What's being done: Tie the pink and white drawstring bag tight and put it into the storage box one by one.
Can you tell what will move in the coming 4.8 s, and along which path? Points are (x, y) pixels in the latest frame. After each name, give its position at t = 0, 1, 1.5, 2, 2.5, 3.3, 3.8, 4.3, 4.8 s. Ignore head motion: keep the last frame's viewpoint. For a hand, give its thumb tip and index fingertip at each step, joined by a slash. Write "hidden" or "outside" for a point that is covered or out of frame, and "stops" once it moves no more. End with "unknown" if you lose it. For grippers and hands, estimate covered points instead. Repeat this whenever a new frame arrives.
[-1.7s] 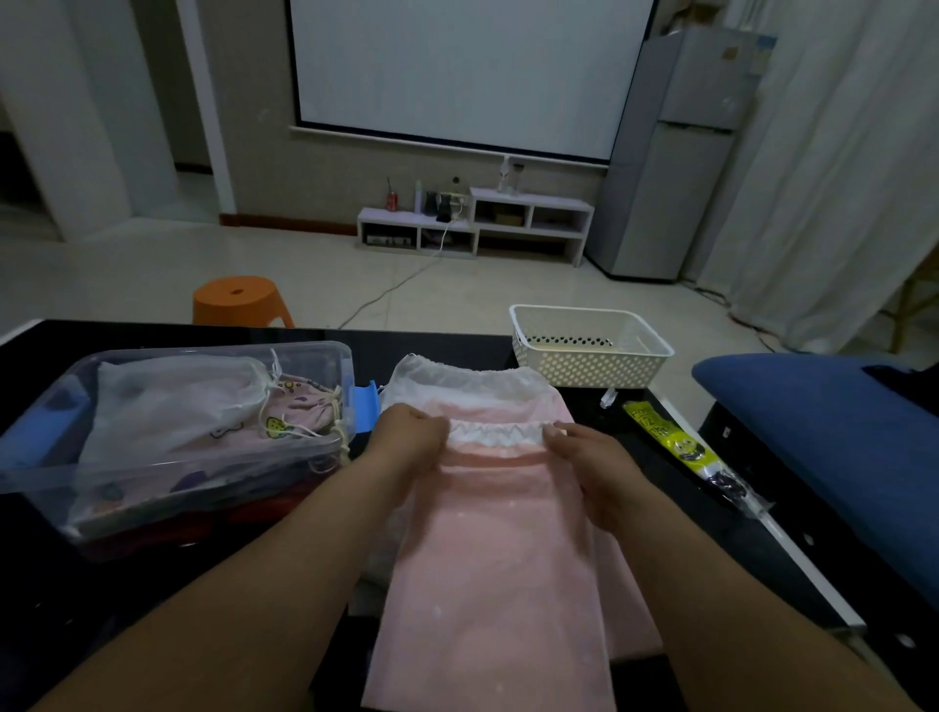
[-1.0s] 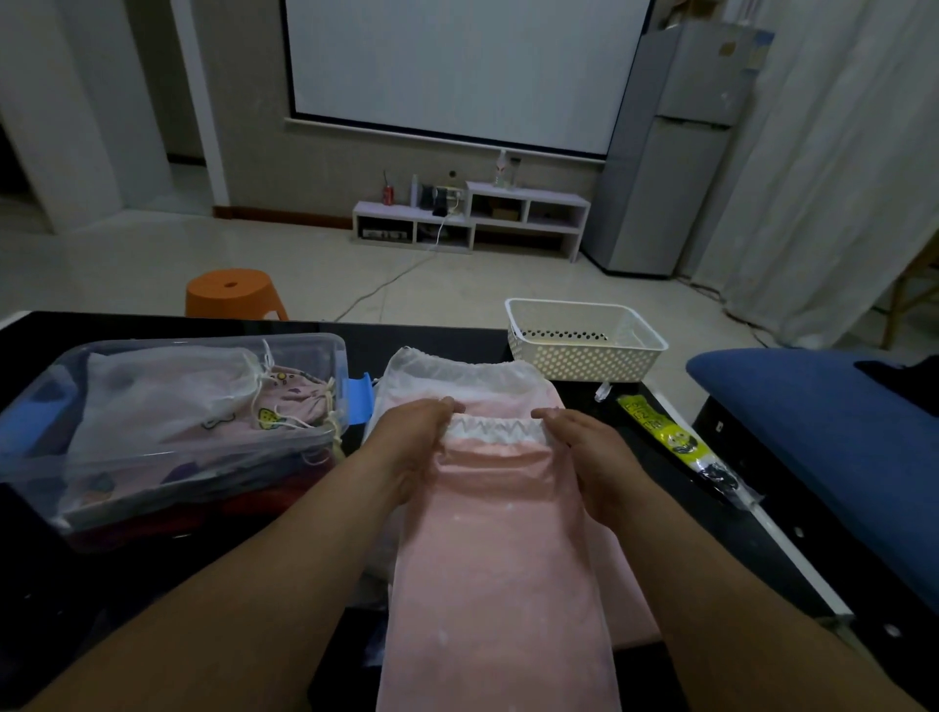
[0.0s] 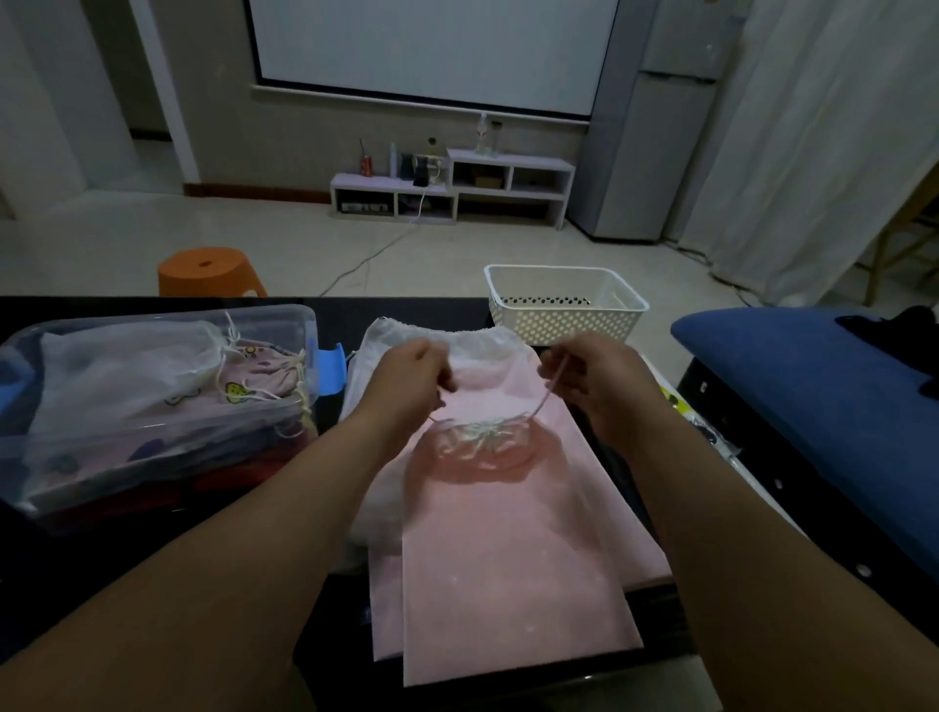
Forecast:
small pink drawstring bag: (506, 551) (467, 559) (462, 574) (476, 572) (485, 563) (413, 558) (492, 578) (483, 572) (505, 562)
left hand: (438, 352)/(449, 378) (442, 319)/(453, 332) (447, 307)/(464, 325) (476, 394)/(475, 406) (472, 402)/(468, 417) (476, 428)/(473, 434) (480, 434)/(471, 440) (471, 420)/(481, 426) (480, 424)/(471, 431)
right hand: (560, 347)/(551, 353) (456, 405)/(449, 409) (464, 420)/(460, 426) (480, 416)/(479, 427) (493, 425)/(489, 424) (490, 418)/(488, 422) (486, 424)/(480, 424) (466, 409)/(467, 407) (488, 413)/(484, 414)

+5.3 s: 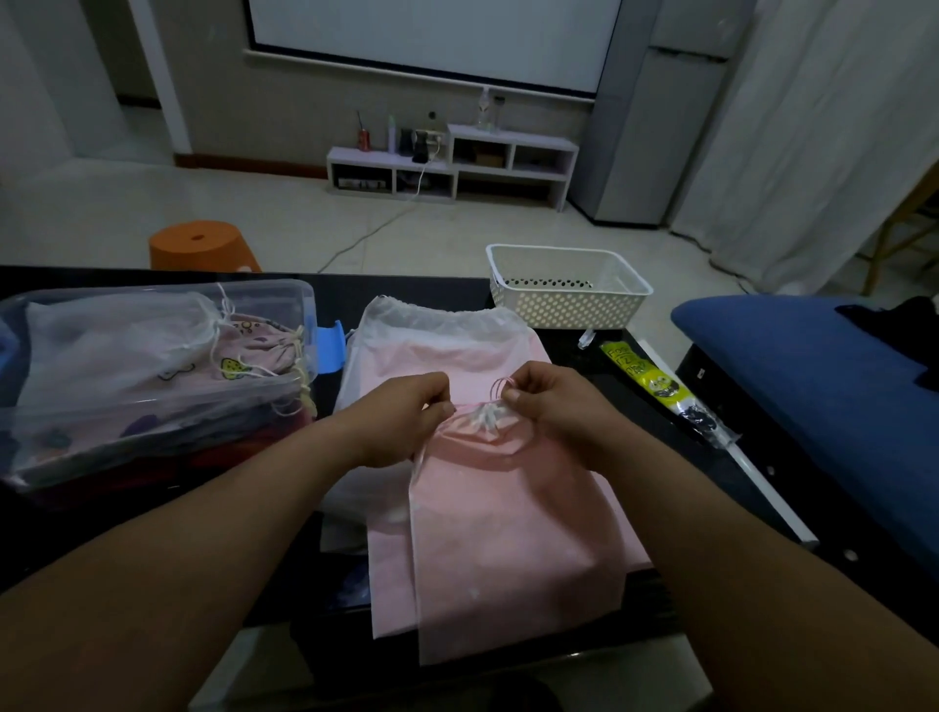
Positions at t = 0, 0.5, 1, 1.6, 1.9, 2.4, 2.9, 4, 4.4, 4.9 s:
small pink drawstring bag: (514, 531) (509, 514) (491, 463) (500, 492) (481, 519) (476, 489) (334, 318) (189, 341) (209, 340) (148, 331)
left hand: (454, 401)/(444, 416) (450, 362)/(449, 380) (455, 424)/(443, 427) (471, 491)/(479, 471) (443, 421)/(423, 467) (450, 490)/(414, 457) (280, 254)/(239, 195) (197, 380)/(222, 351) (228, 385)/(217, 365) (156, 342)/(159, 326)
right hand: (506, 396)/(507, 402) (489, 396)/(487, 407) (547, 354)/(553, 362) (486, 454)/(483, 439) (478, 507)/(486, 505) (516, 468)/(523, 460) (420, 305)/(397, 254) (147, 372)/(158, 348) (105, 367)/(150, 357) (194, 340)/(210, 324)

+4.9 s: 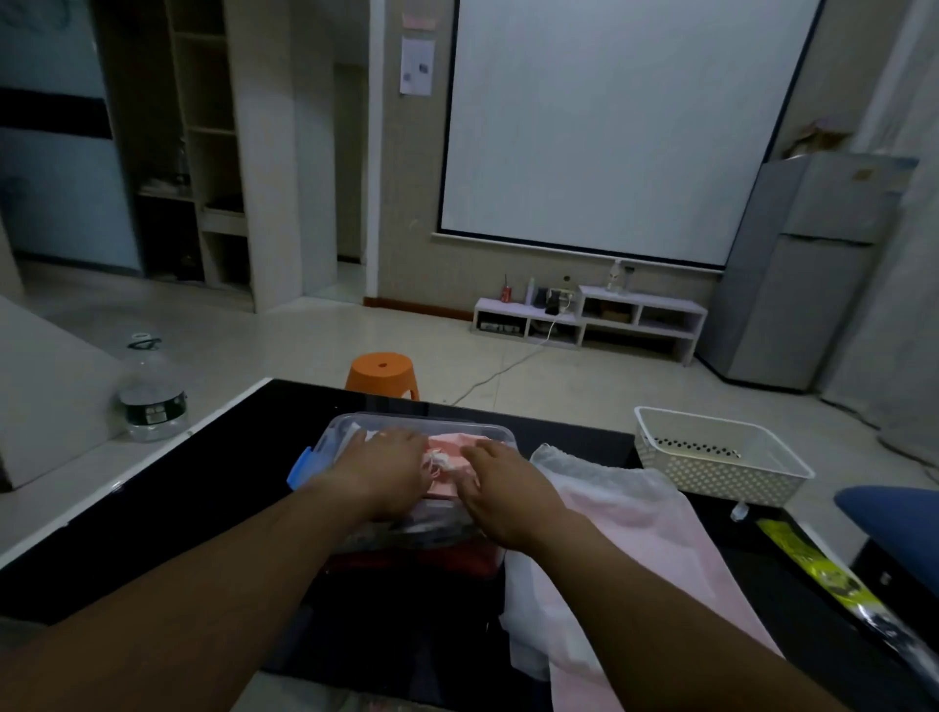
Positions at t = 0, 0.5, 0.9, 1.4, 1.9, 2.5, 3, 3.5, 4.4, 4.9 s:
translucent white drawstring bag: (602, 521) (602, 521) (618, 574) (620, 576) (614, 579) (626, 627) (617, 671) (625, 670) (650, 692) outside
left hand: (432, 463)/(426, 450) (592, 507)/(603, 482) (583, 561)/(550, 529) (577, 551)/(536, 521) (557, 549)/(531, 528) (541, 542)/(534, 555) (539, 563)/(542, 553) (549, 518)/(565, 534) (557, 477)/(559, 489) (606, 497)/(612, 516)
right hand: (461, 467)/(460, 455) (639, 506)/(636, 492) (686, 581)/(694, 584) (692, 595)/(705, 607) (697, 600)/(700, 597) (703, 600)/(706, 621) (701, 625)/(696, 636) (687, 560)/(669, 563) (803, 572)/(824, 568) (758, 535)/(747, 540)

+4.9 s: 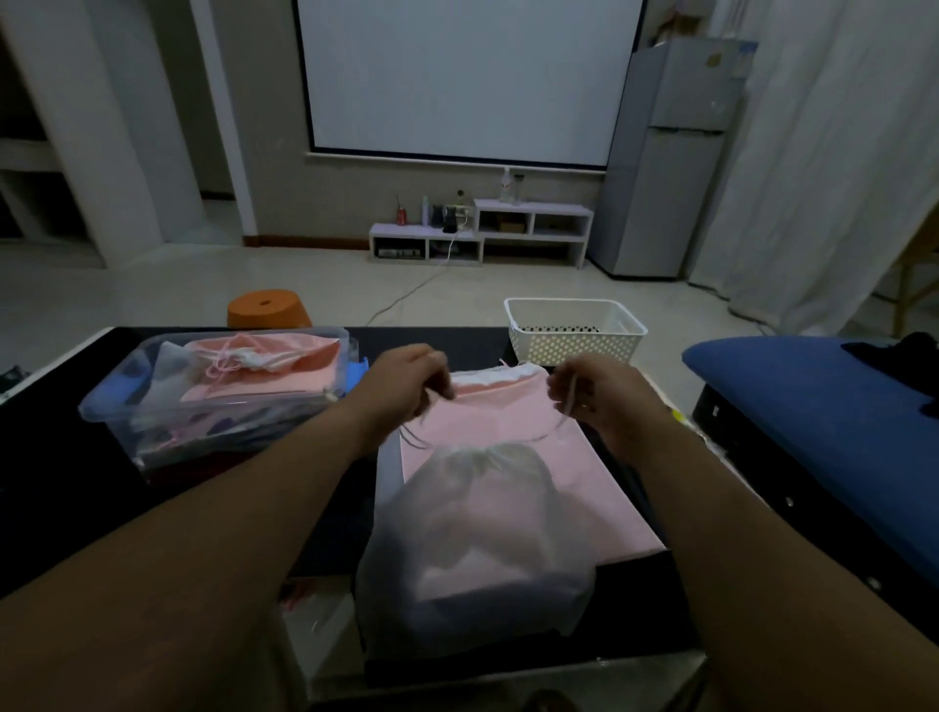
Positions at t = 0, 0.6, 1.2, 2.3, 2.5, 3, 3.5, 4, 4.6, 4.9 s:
translucent white drawstring bag: (477, 551) (471, 540) (449, 552) (470, 537) (476, 539) (472, 538) (473, 548) (474, 532) (485, 529) (477, 522)
left hand: (437, 366)/(443, 381) (461, 331)/(469, 340) (434, 302)/(453, 313) (469, 417)/(468, 436) (465, 430)/(465, 447) (478, 435)/(476, 432) (473, 432)/(476, 438) (466, 422)/(462, 433) (441, 438)/(429, 446) (434, 436)/(425, 449)
right hand: (566, 373)/(556, 378) (480, 382)/(472, 411) (472, 436)/(460, 443) (475, 422)/(475, 431) (473, 422)/(473, 433) (474, 420)/(472, 424) (470, 414)/(459, 415) (473, 407)/(471, 414) (475, 411)/(475, 420) (484, 398)/(484, 410)

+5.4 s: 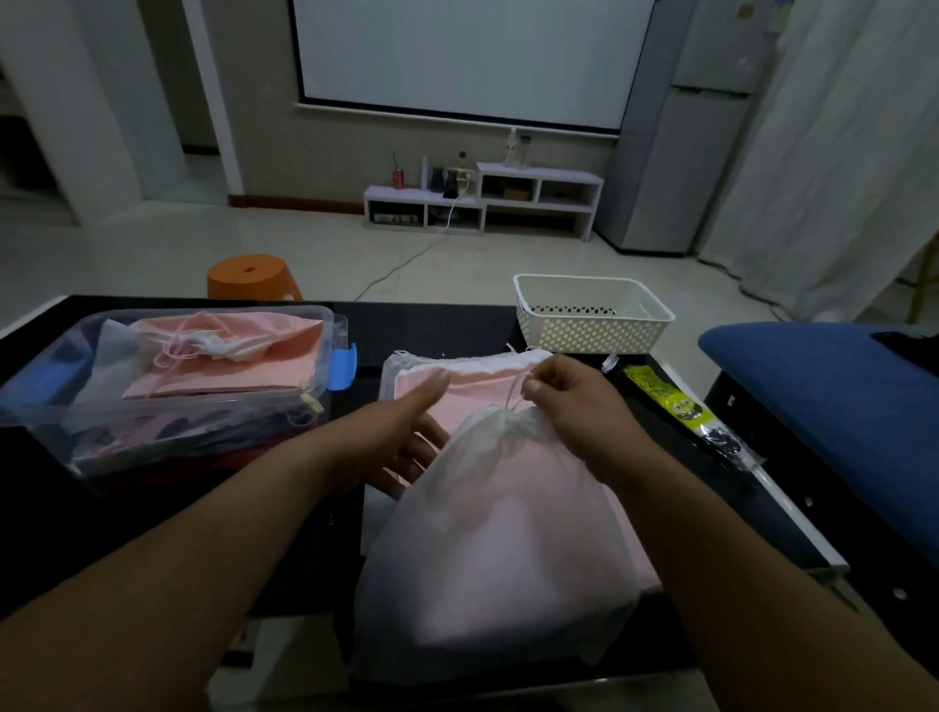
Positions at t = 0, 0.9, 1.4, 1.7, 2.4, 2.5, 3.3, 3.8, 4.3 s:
translucent white drawstring bag: (496, 546) (500, 459) (502, 475) (486, 505) (479, 519) (479, 514) (467, 414) (232, 342) (243, 366)
left hand: (450, 385)/(453, 448) (510, 492)/(508, 439) (498, 496)/(488, 471) (477, 524)/(458, 532) (417, 528)/(396, 523) (411, 522)/(367, 481) (346, 394)/(351, 402) (73, 318)/(54, 302) (215, 386)/(200, 345)
right hand: (526, 381)/(523, 391) (497, 327)/(502, 334) (510, 368)/(506, 367) (523, 481)/(510, 479) (531, 521)/(598, 490) (535, 520)/(582, 508) (540, 402)/(536, 410) (279, 315)/(276, 276) (203, 385)/(228, 367)

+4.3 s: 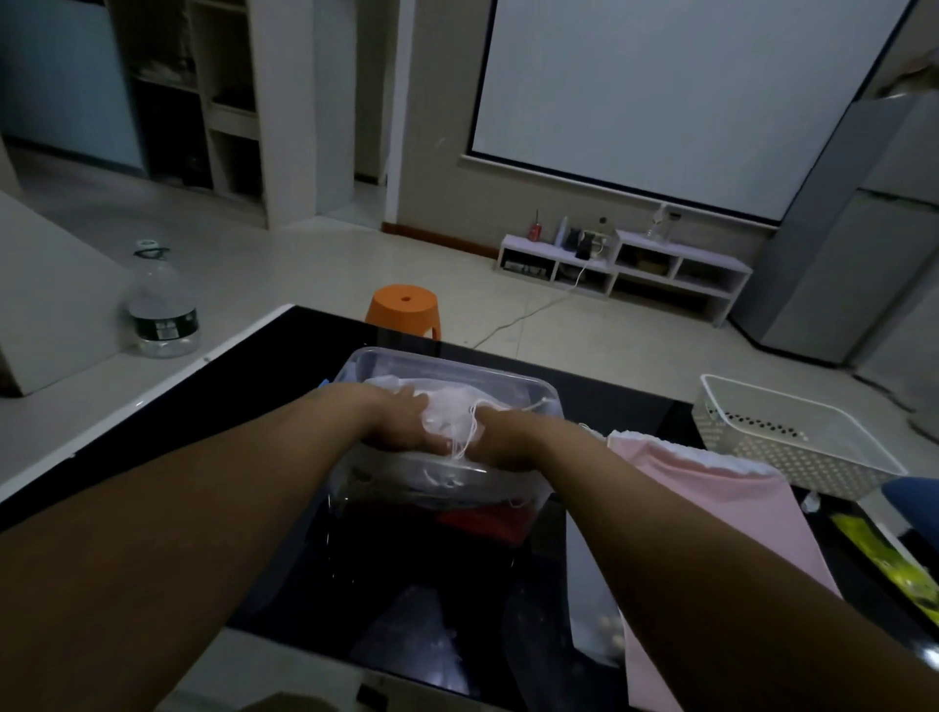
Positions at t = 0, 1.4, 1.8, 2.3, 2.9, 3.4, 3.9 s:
translucent white drawstring bag: (448, 414) (408, 410) stops
large pink drawstring bag: (726, 521) (726, 521) (726, 521) (719, 619) (752, 670) (725, 650) (702, 662)
left hand: (456, 442)/(431, 392) (621, 464)/(588, 401) (684, 556)/(650, 516) (639, 539)/(618, 547) (660, 541)/(630, 541) (637, 531)/(651, 524) (647, 556)/(656, 512)
right hand: (457, 443)/(465, 425) (636, 472)/(648, 421) (789, 602)/(806, 574) (816, 609)/(828, 616) (837, 625)/(860, 629) (827, 556)/(810, 574) (816, 548)/(783, 570)

